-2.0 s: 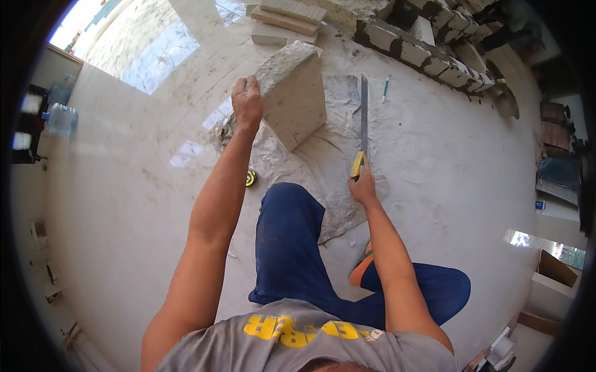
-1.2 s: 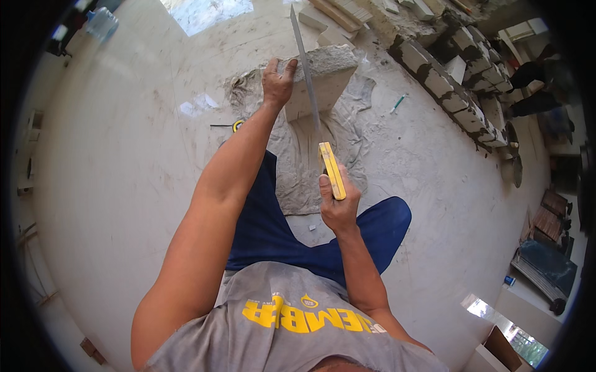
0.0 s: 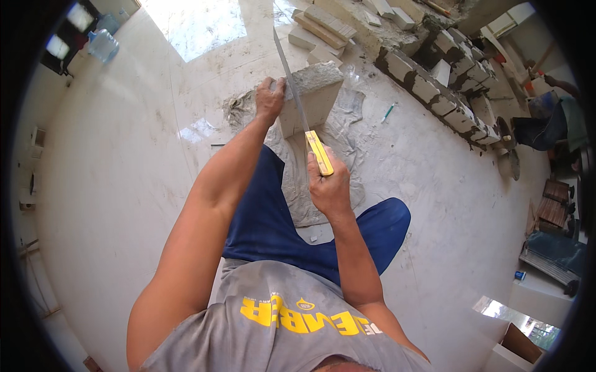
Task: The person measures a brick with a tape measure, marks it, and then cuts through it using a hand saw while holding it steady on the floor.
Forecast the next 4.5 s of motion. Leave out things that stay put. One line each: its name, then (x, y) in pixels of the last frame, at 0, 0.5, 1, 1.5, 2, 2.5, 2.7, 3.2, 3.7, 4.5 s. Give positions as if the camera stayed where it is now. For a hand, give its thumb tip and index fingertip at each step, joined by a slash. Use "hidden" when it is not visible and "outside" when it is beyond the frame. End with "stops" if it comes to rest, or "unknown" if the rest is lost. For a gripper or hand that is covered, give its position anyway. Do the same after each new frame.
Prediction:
hand saw with yellow handle: (304, 115) (316, 154) (315, 152) (311, 142) (308, 127) (305, 111) (305, 137) (309, 146) (316, 164) (299, 104)
right hand: (310, 157)/(314, 150) (329, 199)/(333, 184) (326, 194)/(332, 179) (322, 186)/(326, 174) (317, 170)/(323, 164) (315, 150)/(321, 153) (319, 185)/(324, 176) (320, 192)/(326, 182) (327, 207)/(332, 193) (306, 142)/(312, 148)

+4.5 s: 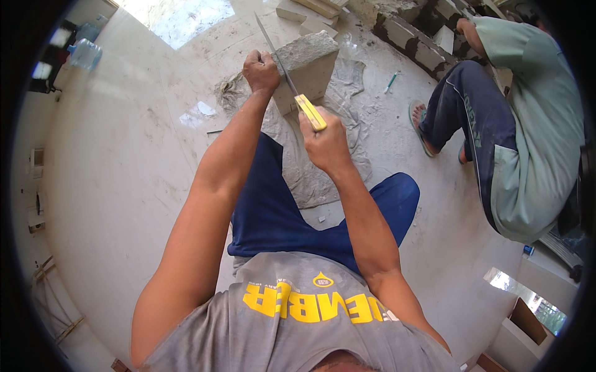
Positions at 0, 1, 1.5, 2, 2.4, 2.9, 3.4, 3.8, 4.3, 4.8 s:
hand saw with yellow handle: (292, 86) (292, 111) (292, 118) (296, 128) (288, 94) (292, 96) (291, 107) (292, 89) (289, 96) (291, 102)
right hand: (302, 126)/(310, 131) (308, 154)/(314, 154) (310, 165)/(315, 158) (312, 172)/(317, 164) (297, 130)/(305, 132) (303, 129)/(308, 134) (305, 145)/(311, 146) (299, 111)/(307, 121) (297, 125)/(303, 129) (300, 133)/(306, 136)

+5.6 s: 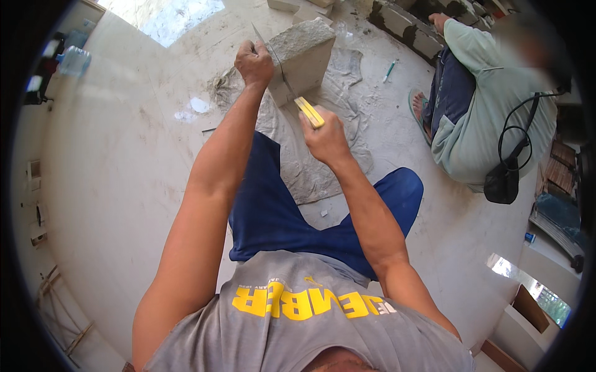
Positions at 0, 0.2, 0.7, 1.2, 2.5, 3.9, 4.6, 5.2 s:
hand saw with yellow handle: (292, 93) (281, 85) (291, 97) (284, 127) (287, 81) (293, 87) (296, 106) (305, 126)
large grey concrete brick: (304, 58) (296, 55) (296, 56) (287, 63) (304, 57) (306, 60) (300, 58) (298, 57)
left hand: (259, 41)/(257, 55) (270, 34)/(255, 38) (301, 46)/(272, 30) (294, 54)/(261, 30) (306, 57)/(283, 40) (304, 57)/(284, 40) (301, 53)/(280, 37) (298, 50)/(278, 35)
right hand: (302, 116)/(310, 121) (284, 106)/(292, 111) (301, 131)/(304, 125) (301, 169)/(305, 165) (289, 93)/(299, 103) (298, 102)/(303, 109) (305, 125)/(309, 131) (315, 147)/(318, 152)

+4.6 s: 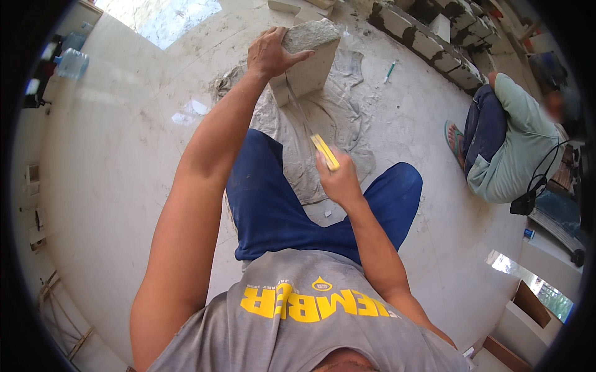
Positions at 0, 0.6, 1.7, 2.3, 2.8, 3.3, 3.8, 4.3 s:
hand saw with yellow handle: (305, 123) (316, 148) (303, 98) (298, 102) (298, 109) (296, 109) (306, 111) (368, 186)
left hand: (312, 54)/(285, 33) (308, 51)/(282, 31) (315, 53)/(288, 30) (310, 46)/(285, 25) (308, 47)/(283, 26) (306, 43)/(279, 20) (312, 42)/(284, 14) (303, 32)/(275, 14)
right hand: (316, 148)/(320, 154) (329, 177)/(331, 181) (309, 117)/(315, 126) (306, 122)/(312, 130) (307, 132)/(313, 140) (305, 132)/(312, 138) (311, 129)/(316, 133) (373, 228)/(377, 218)

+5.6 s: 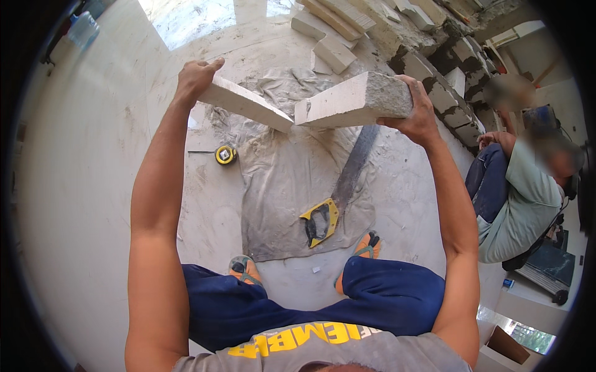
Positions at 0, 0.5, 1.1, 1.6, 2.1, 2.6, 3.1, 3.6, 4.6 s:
large grey concrete brick: (354, 100) (352, 149) (318, 173) (294, 180) (292, 185) (299, 182) (289, 178) (289, 172) (286, 177)
narrow grey brick piece: (244, 102) (243, 115) (247, 106) (261, 107) (254, 109) stops
yellow and black tape measure: (225, 154) (225, 154) (225, 154) (225, 154) (225, 154) (225, 154) (225, 154) (222, 149) (300, 127)
left hand: (222, 61)/(210, 73) (193, 98)/(194, 110) (208, 90)/(192, 103) (225, 94)/(205, 102) (212, 112)/(208, 118) (251, 196)/(232, 206) (258, 192)/(253, 204) (236, 162)/(227, 165) (316, 117)/(315, 119)
right hand: (381, 119)/(397, 81) (380, 183)/(394, 160) (327, 228)/(316, 215) (275, 246)/(260, 237) (309, 160)/(309, 134) (317, 135)/(329, 134) (323, 134)/(331, 144) (335, 139)/(342, 144) (296, 152)/(310, 113)

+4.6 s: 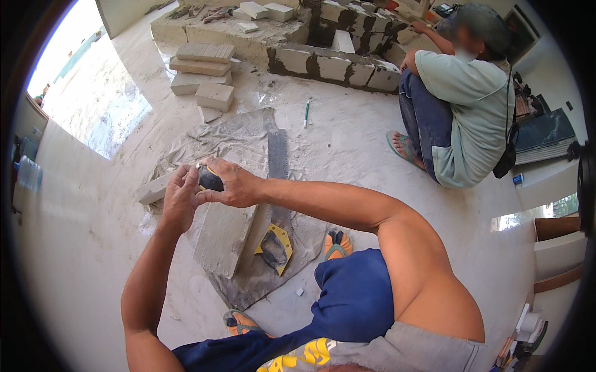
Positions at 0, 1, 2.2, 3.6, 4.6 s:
yellow and black tape measure: (210, 178) (361, 232) (409, 198) (398, 139) (404, 151)
left hand: (197, 168)/(203, 168) (252, 81)/(254, 91) (247, 186)/(246, 204) (374, 62)/(376, 68) (379, 69)/(375, 70)
right hand: (200, 204)/(202, 164) (353, 228)/(354, 232) (405, 184)/(406, 192) (393, 135)/(390, 147) (401, 147)/(399, 156)

